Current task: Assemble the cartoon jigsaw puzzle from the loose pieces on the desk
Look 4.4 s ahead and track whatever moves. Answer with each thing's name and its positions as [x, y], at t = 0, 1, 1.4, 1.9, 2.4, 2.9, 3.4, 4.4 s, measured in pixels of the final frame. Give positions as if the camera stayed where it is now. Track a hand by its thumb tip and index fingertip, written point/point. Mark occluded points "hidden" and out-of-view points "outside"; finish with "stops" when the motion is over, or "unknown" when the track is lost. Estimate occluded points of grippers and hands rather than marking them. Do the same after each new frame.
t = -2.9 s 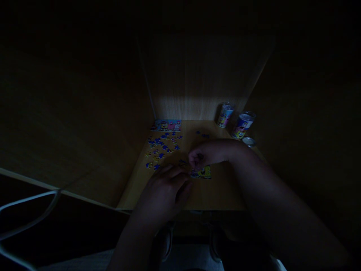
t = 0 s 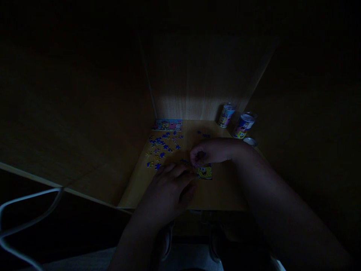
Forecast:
left hand: [192, 186]/[198, 179] [188, 179]/[192, 171] [188, 179]/[193, 170] [190, 181]/[195, 171] [189, 179]/[192, 168] [188, 179]/[193, 168] [188, 178]/[192, 168] [191, 183]/[195, 165]
right hand: [197, 167]/[195, 169] [190, 163]/[191, 160] [191, 165]/[192, 164] [191, 160]/[191, 159] [192, 169]/[192, 163] [191, 167]/[190, 162] [191, 165]/[189, 163] [195, 165]/[194, 161]

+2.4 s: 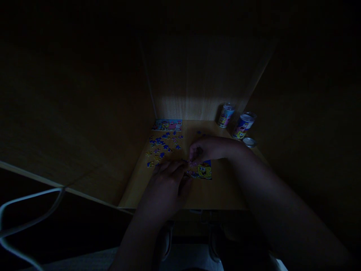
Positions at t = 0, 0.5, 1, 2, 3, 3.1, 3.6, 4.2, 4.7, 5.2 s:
left hand: [188, 179]/[192, 168] [188, 179]/[193, 168] [188, 178]/[192, 167] [191, 183]/[195, 165] [181, 165]/[187, 166] [184, 166]/[189, 165] stops

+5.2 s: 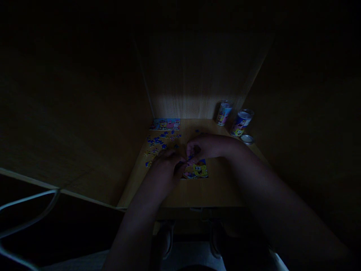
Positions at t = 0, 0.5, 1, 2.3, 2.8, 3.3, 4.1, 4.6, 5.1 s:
small pink jigsaw piece: [187, 161] [187, 161] [189, 156] [190, 157] [188, 137] [188, 134] [186, 142] stops
left hand: [184, 165]/[187, 164] [184, 165]/[187, 164] [160, 166]/[171, 163] [170, 169]/[177, 168] unknown
right hand: [190, 168]/[190, 160] [189, 168]/[190, 160] [191, 159]/[189, 157] [189, 159]/[192, 158] [186, 137]/[198, 142] [187, 136]/[196, 141] [185, 143]/[183, 145] [187, 146]/[188, 144] [185, 147]/[185, 145]

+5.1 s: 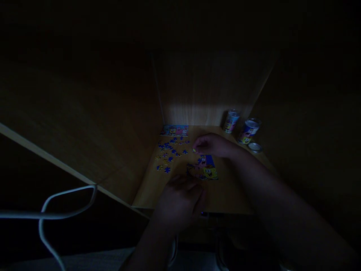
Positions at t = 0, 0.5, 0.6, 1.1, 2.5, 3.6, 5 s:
small pink jigsaw piece: [195, 150] [195, 155] [196, 157] [198, 165] [201, 168] [199, 159] [201, 167]
left hand: [205, 191]/[204, 196] [202, 191]/[200, 200] [199, 191]/[193, 205] [210, 197]/[205, 205] [205, 188]/[203, 193] stops
right hand: [195, 152]/[194, 151] [196, 157]/[194, 153] [197, 159]/[194, 156] [201, 167]/[196, 164] [201, 168]/[199, 166] [199, 162]/[200, 159] [204, 173]/[202, 170]

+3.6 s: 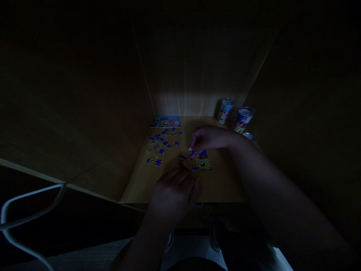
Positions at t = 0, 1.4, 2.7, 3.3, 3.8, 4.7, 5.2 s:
small pink jigsaw piece: [191, 150] [193, 158] [193, 146] [193, 150] [194, 145] [197, 128] [197, 129]
left hand: [197, 179]/[195, 186] [196, 179]/[195, 184] [196, 179]/[194, 185] [202, 184]/[200, 165] [180, 171]/[183, 165] [201, 207]/[208, 206] [163, 159]/[162, 152]
right hand: [191, 153]/[192, 151] [196, 164]/[194, 161] [192, 151]/[194, 153] [193, 157]/[195, 156] [194, 149]/[197, 152] [196, 131]/[199, 136] [196, 132]/[198, 136]

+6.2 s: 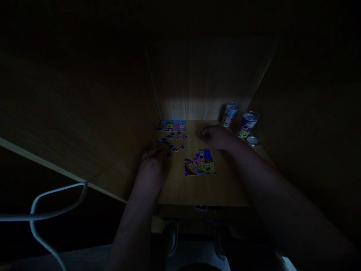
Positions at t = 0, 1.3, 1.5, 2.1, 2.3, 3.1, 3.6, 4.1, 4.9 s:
small cartoon jigsaw piece: [168, 154] [192, 166] stops
left hand: [163, 158]/[168, 155] [192, 167]/[201, 167] [192, 167]/[201, 168] [180, 167]/[193, 164] [183, 170]/[198, 165] [182, 169]/[195, 159] [179, 176]/[188, 160] [210, 223]/[220, 219] [178, 175]/[170, 159]
right hand: [201, 136]/[202, 140] [197, 139]/[200, 144] [197, 139]/[200, 144] [197, 139]/[200, 143] [197, 139]/[200, 144] [198, 139]/[200, 143] [198, 138]/[200, 143] [198, 139]/[200, 143] [198, 134]/[195, 134]

